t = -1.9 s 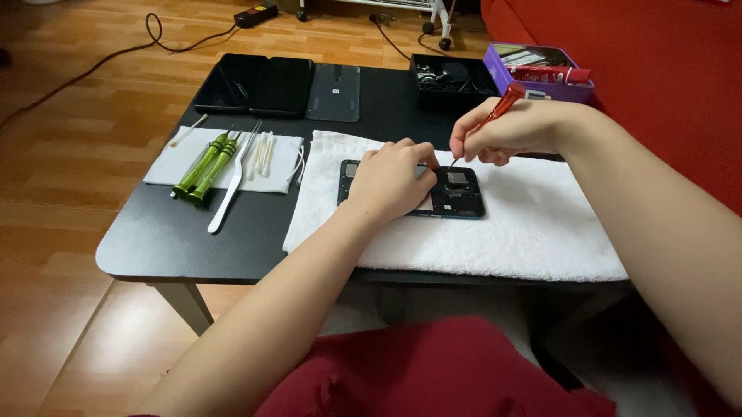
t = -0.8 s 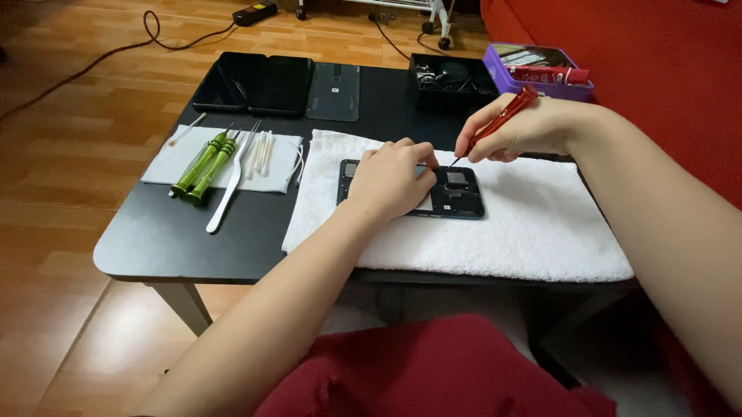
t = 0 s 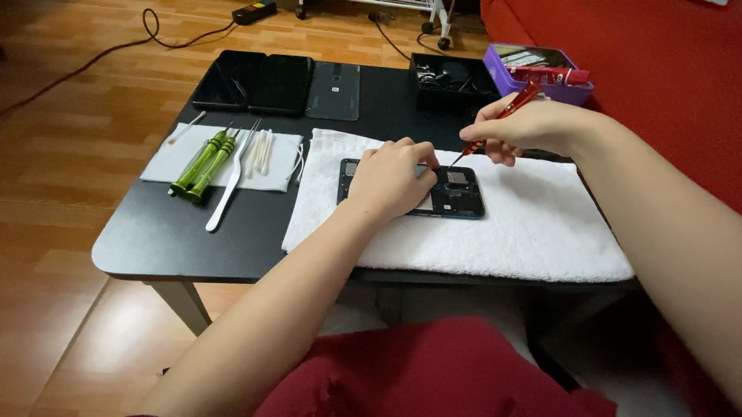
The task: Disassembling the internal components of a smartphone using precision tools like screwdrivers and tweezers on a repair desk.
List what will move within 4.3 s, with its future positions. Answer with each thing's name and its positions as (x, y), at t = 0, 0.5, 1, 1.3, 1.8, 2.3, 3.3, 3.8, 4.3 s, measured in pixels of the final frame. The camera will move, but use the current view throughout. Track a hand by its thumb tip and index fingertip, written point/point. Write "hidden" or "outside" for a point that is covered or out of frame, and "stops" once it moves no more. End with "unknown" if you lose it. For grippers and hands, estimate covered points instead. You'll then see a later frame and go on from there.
red precision screwdriver: (495, 123) (495, 124) (498, 123) (497, 123) (500, 125) (506, 117) (497, 180) (495, 174) (495, 174)
long metal tweezers: (233, 175) (233, 175) (233, 175) (233, 175) (233, 175) (233, 175) (238, 179) (236, 180) (237, 137)
left hand: (428, 175)/(433, 168) (428, 173)/(434, 169) (429, 175)/(434, 169) (429, 174)/(435, 168) (427, 174)/(434, 168) (428, 175)/(433, 167) (225, 138)/(222, 136) (237, 143)/(231, 133) (250, 105)/(211, 91)
right hand: (459, 139)/(475, 150) (465, 164)/(465, 149) (473, 157)/(468, 156) (458, 127)/(455, 145) (469, 159)/(468, 147) (477, 137)/(474, 125) (488, 151)/(474, 152) (492, 154)/(474, 157) (471, 161)/(453, 138)

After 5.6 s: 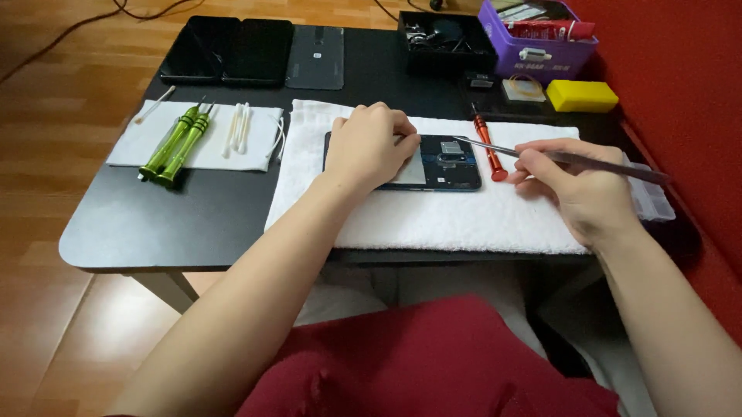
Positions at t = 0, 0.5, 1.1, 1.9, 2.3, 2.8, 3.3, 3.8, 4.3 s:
long metal tweezers: (560, 158) (564, 159) (560, 156) (563, 158) (563, 159) (564, 162) (674, 161) (692, 204) (683, 204)
right hand: (522, 154)/(517, 149) (527, 159)/(519, 151) (524, 157)/(517, 152) (525, 156)/(518, 152) (524, 155)/(517, 151) (524, 157)/(517, 153) (651, 149)/(648, 145) (664, 193)/(665, 185) (655, 189)/(651, 182)

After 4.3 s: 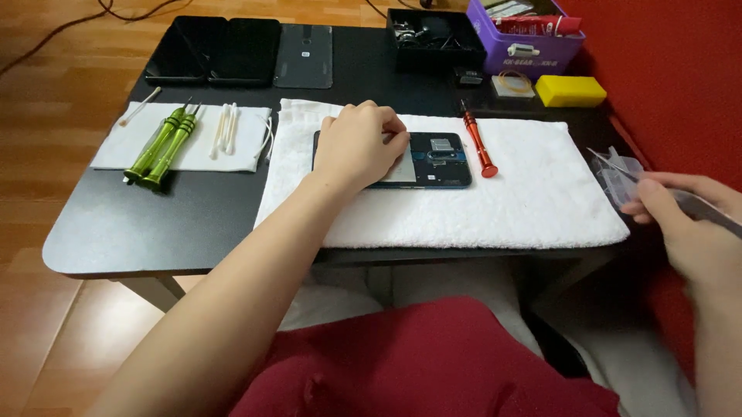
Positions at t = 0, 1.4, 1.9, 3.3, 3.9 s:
long metal tweezers: (672, 193) (562, 158) (566, 158) (688, 198) (666, 170)
right hand: (644, 179)/(641, 173) (516, 158)/(517, 158) (520, 160)/(521, 158) (659, 183)/(657, 186) (623, 157)/(620, 153)

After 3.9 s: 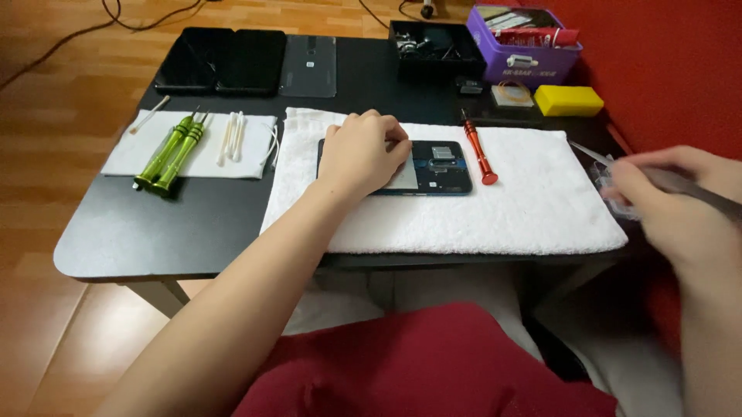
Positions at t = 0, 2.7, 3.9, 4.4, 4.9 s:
long metal tweezers: (661, 178) (133, 157) stops
left hand: (401, 141)/(405, 151) (107, 145)/(123, 142) (265, 131)/(267, 125) (349, 149)/(356, 141) (350, 146)/(365, 138)
right hand: (620, 165)/(617, 162) outside/(740, 269) (473, 250)/(459, 255) unknown

